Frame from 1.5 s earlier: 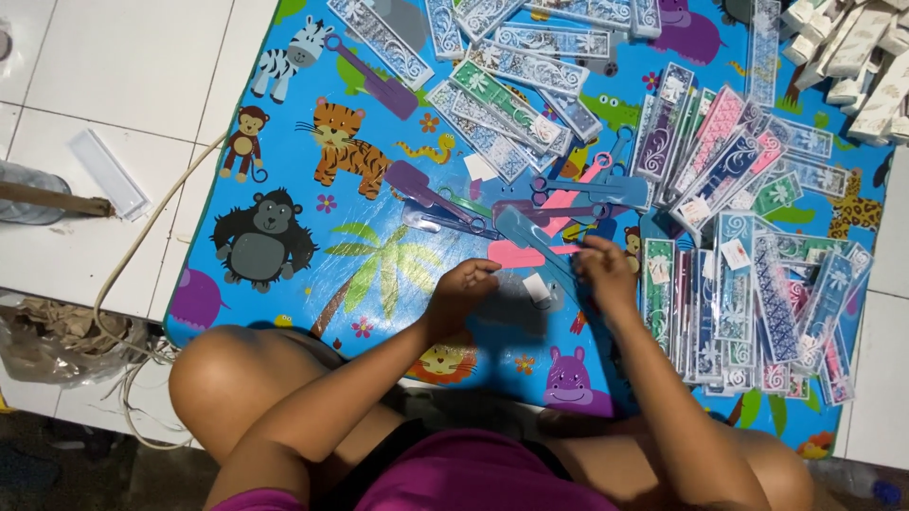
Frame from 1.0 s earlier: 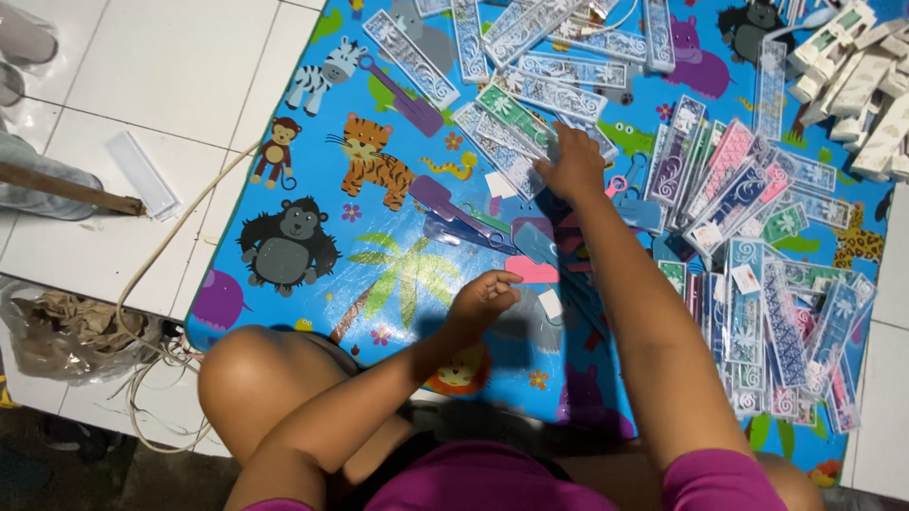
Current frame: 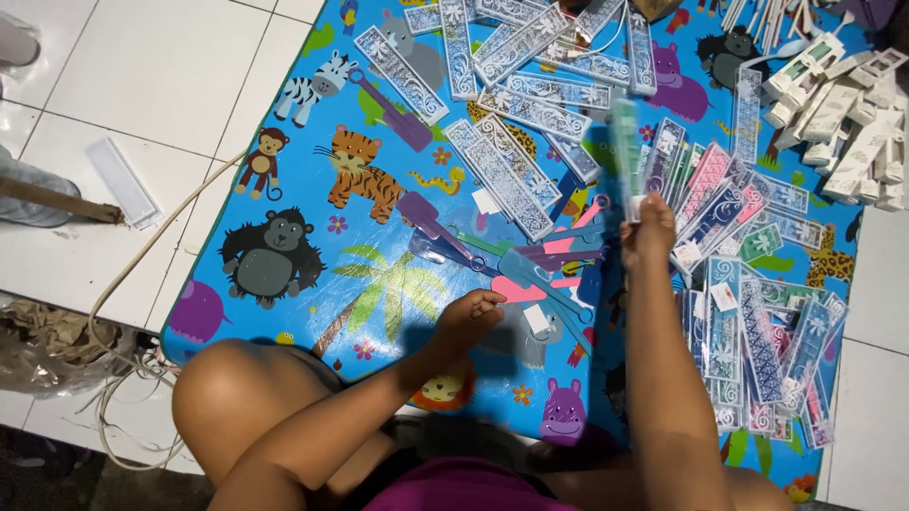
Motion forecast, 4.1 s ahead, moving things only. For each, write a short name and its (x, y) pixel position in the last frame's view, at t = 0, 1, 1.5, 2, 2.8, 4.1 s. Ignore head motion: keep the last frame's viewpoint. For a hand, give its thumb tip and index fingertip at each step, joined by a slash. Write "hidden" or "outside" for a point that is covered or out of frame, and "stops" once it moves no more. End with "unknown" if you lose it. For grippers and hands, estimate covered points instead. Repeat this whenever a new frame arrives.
clear box with green comb: (628, 159) (480, 249) (669, 169) (667, 164) (654, 178) (654, 178)
left hand: (495, 312)/(500, 300) (496, 289)/(497, 277) (486, 292)/(487, 275) (491, 296)/(495, 279) (499, 297)/(506, 281) (508, 304)/(509, 282)
right hand: (649, 198)/(655, 193) (473, 296)/(497, 263) (645, 202)/(667, 182) (642, 201)/(664, 183) (578, 160)/(611, 129) (536, 329)/(531, 314)

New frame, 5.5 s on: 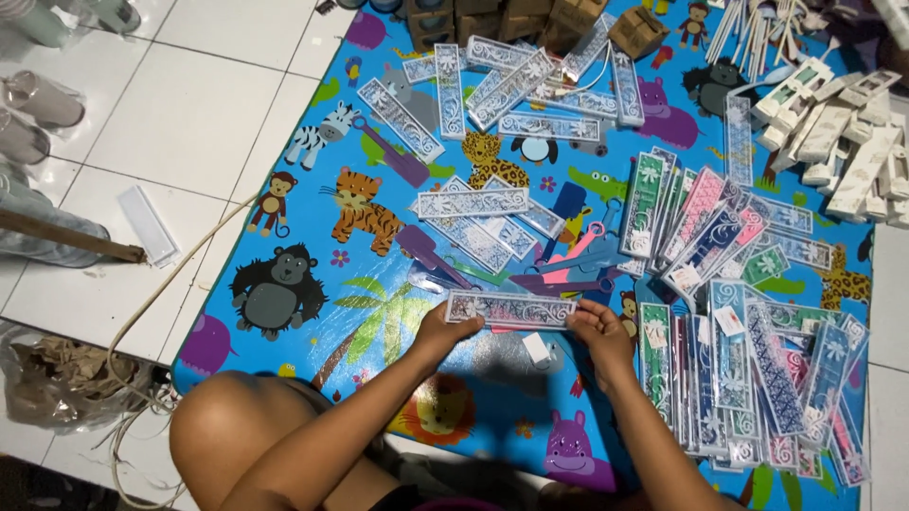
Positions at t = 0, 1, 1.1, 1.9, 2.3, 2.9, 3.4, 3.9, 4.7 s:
clear box with lattice pattern: (511, 311) (516, 318) (512, 318) (497, 328) (478, 308) (473, 309) (499, 321) (508, 340) (514, 343)
blue comb: (538, 310) (538, 310) (538, 310) (538, 310) (538, 310) (541, 303) (611, 279) (644, 296) (638, 296)
pink comb: (523, 318) (523, 318) (523, 318) (523, 318) (523, 318) (516, 344) (511, 327) stops
left hand: (485, 323)/(472, 312) (455, 293)/(481, 326) (443, 292)/(497, 337) (489, 365)/(502, 349) (486, 341)/(493, 331) (459, 298)/(493, 324) (485, 322)/(493, 340) (489, 342)/(494, 349) (495, 342)/(496, 356)
right hand: (570, 320)/(583, 303) (576, 320)/(583, 300) (578, 319)/(581, 299) (560, 328)/(581, 294) (554, 337)/(560, 308) (558, 327)/(562, 323) (609, 297)/(591, 299) (623, 299)/(617, 293) (599, 302)/(597, 300)

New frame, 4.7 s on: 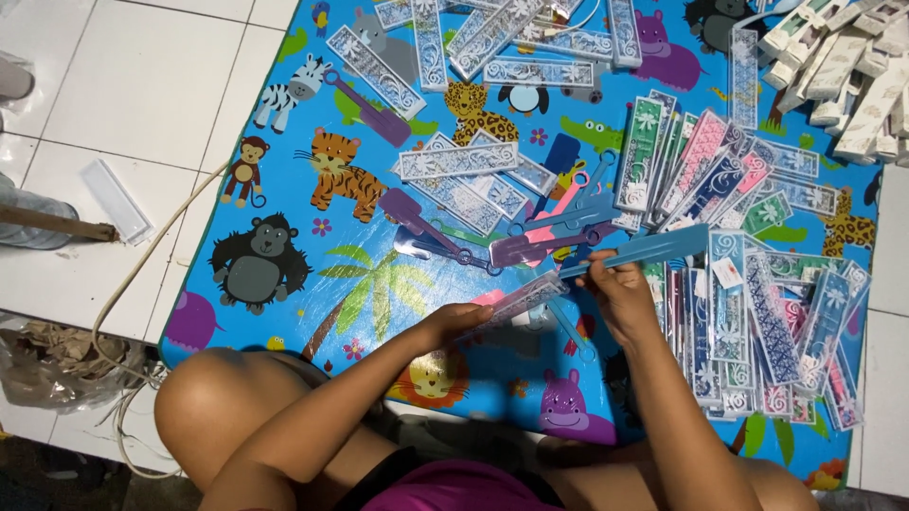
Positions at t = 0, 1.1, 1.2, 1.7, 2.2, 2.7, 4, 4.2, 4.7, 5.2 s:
blue comb: (639, 253) (613, 246) (606, 246) (586, 253) (563, 268) (556, 270) (536, 285) (536, 287) (521, 301) (510, 311)
left hand: (492, 307)/(493, 320) (493, 305)/(495, 336) (494, 306)/(495, 339) (494, 297)/(495, 337) (492, 297)/(499, 335) (495, 302)/(500, 338) (520, 292)/(493, 313) (494, 300)/(493, 307) (484, 299)/(479, 323) (488, 299)/(479, 323)
right hand: (598, 261)/(595, 259) (592, 262)/(598, 258) (581, 266)/(614, 260) (610, 249)/(613, 250) (589, 265)/(592, 257) (579, 265)/(600, 233) (570, 271)/(577, 245) (570, 273)/(574, 245) (566, 272)/(566, 258) (559, 275)/(557, 263)

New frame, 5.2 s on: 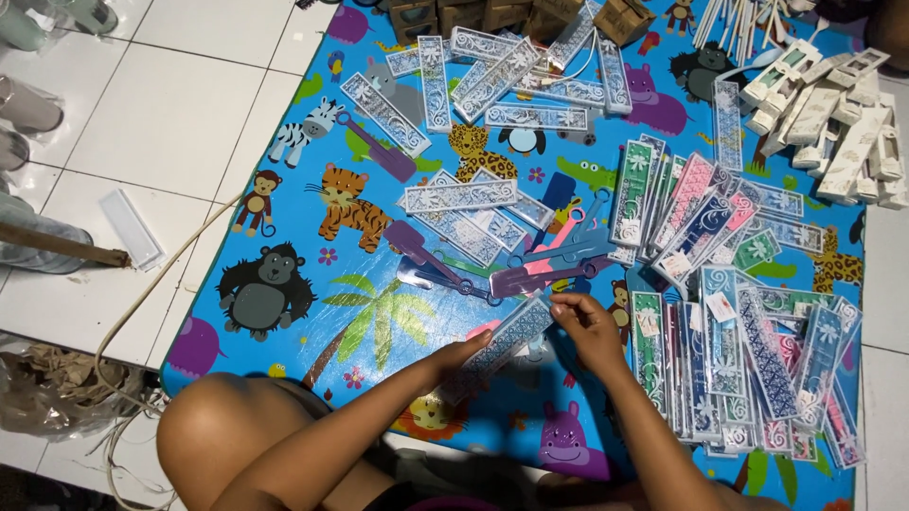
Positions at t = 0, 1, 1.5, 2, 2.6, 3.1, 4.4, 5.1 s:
clear box with lattice pattern: (500, 348) (498, 349) (496, 350) (496, 350) (496, 349) (498, 352) (477, 322) (477, 325)
blue comb: (506, 342) (504, 344) (502, 345) (502, 344) (502, 343) (502, 348) (480, 316) (480, 318)
left hand: (484, 330)/(475, 354) (507, 331)/(492, 364) (502, 328)/(492, 359) (499, 328)/(489, 359) (498, 337)/(481, 355) (507, 336)/(489, 358) (466, 299)/(483, 332) (471, 305)/(475, 329)
right hand: (553, 306)/(551, 295) (549, 314)/(551, 302) (549, 314)/(551, 302) (549, 313)/(551, 301) (549, 316)/(553, 313) (543, 323)/(545, 320) (526, 347)/(518, 344) (520, 354)/(514, 329)

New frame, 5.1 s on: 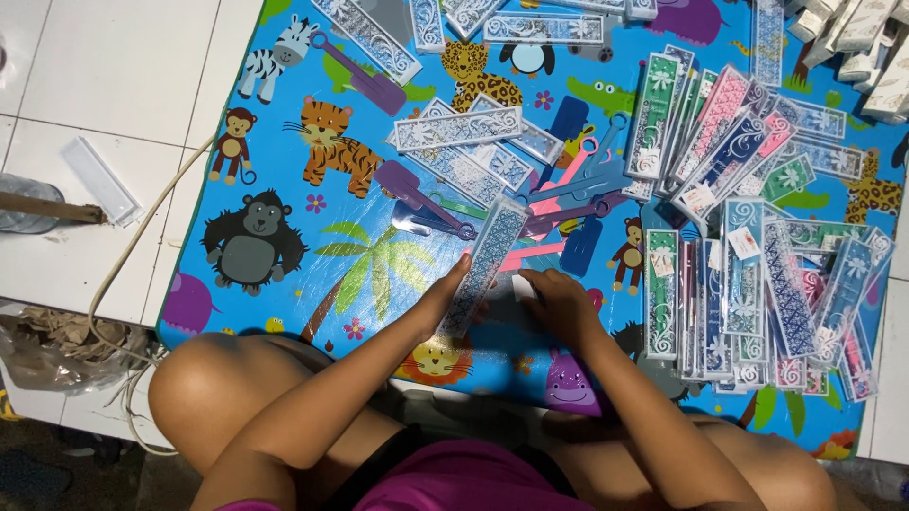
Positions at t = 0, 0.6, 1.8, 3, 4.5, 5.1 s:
clear box with lattice pattern: (480, 271) (482, 271) (486, 273) (494, 285) (502, 296) (503, 294)
blue comb: (483, 264) (485, 264) (489, 267) (498, 279) (506, 292) (507, 289)
small white paper label: (523, 287) (522, 293) (542, 266) (592, 227) (554, 255) (546, 265)
left hand: (473, 251)/(479, 275) (473, 254)/(475, 274) (476, 257)/(476, 281) (480, 268)/(495, 319) (491, 277)/(497, 319) (510, 275)/(507, 298)
right hand: (526, 298)/(520, 273) (518, 305)/(523, 280) (547, 267)/(542, 260) (604, 229)/(600, 220) (568, 246)/(567, 233) (554, 260)/(561, 254)

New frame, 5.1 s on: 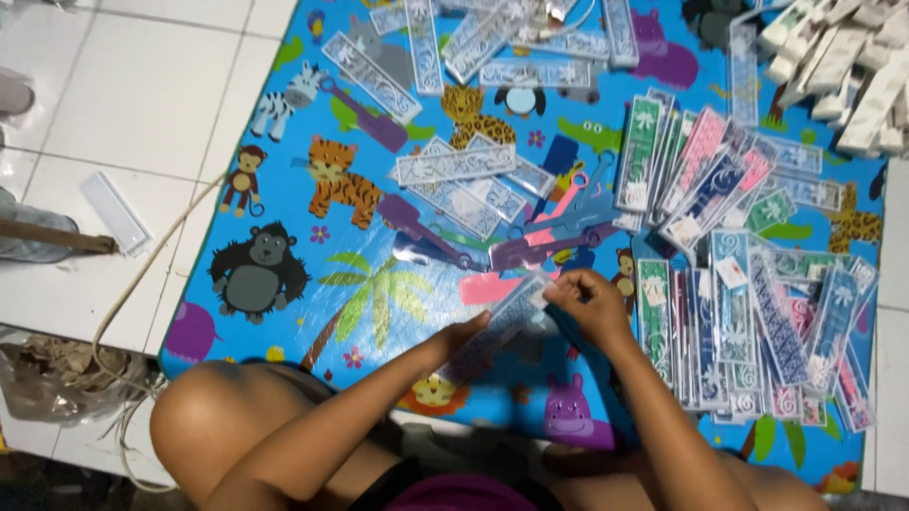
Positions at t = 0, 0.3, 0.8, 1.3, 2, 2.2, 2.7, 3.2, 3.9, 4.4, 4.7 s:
clear box with lattice pattern: (498, 325) (496, 323) (504, 311) (504, 316) (514, 333) (512, 333) (512, 335) (510, 338) (512, 332) stops
blue comb: (503, 321) (501, 319) (507, 308) (506, 314) (514, 333) (512, 333) (512, 335) (510, 338) (512, 332) stops
left hand: (505, 307)/(503, 329) (489, 312)/(499, 343) (490, 309)/(489, 316) (493, 330)/(500, 314) (501, 328)/(495, 327) (501, 333)/(500, 326) (491, 333)/(496, 318) (492, 332)/(491, 333) (495, 332)/(502, 326) (496, 336)/(502, 322) (497, 332)/(504, 313)
right hand: (548, 292)/(554, 286) (549, 285)/(553, 282) (542, 294)/(549, 280) (538, 304)/(534, 296) (539, 321)/(562, 298) (532, 320)/(551, 284) (524, 331)/(528, 314) (521, 335)/(519, 327) (514, 331)/(536, 321) (527, 330)/(538, 328) (516, 330)/(526, 322)

